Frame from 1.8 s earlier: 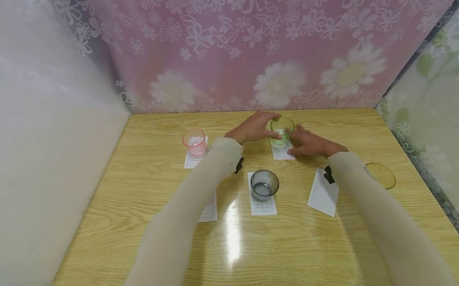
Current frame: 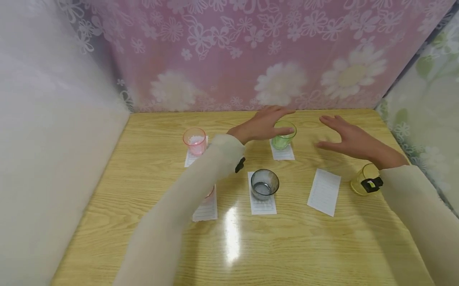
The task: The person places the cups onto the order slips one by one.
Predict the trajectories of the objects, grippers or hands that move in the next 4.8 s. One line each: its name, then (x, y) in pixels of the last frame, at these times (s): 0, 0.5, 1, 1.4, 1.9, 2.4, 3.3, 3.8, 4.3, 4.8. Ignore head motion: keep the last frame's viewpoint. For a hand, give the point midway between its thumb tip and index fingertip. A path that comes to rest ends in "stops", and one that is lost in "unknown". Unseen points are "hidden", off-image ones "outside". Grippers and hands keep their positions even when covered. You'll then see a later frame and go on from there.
white order slip: (324, 191) (324, 191) (324, 191) (324, 191) (324, 191) (325, 194) (332, 191) (336, 190) stops
yellow translucent cup: (368, 180) (368, 180) (368, 180) (368, 180) (368, 180) (373, 182) (365, 179) (355, 180) (348, 179) (345, 180)
left hand: (301, 122) (327, 135) (333, 145) (331, 159) (320, 184) (319, 188) (325, 192) stops
right hand: (322, 132) (344, 140) (358, 147) (366, 155) (371, 164) (371, 172) (363, 173) (354, 174) (347, 175) (343, 176)

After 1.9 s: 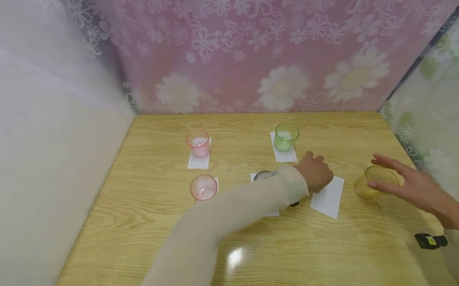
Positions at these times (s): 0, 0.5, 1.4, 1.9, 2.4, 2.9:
white order slip: (328, 196) (328, 196) (335, 193) (339, 193) stops
yellow translucent cup: (376, 183) (376, 184) (368, 181) (358, 182) (350, 181) (347, 182)
left hand: (322, 186) (322, 190) (328, 194) stops
right hand: (374, 167) (374, 174) (366, 175) (357, 176) (350, 178) (346, 179)

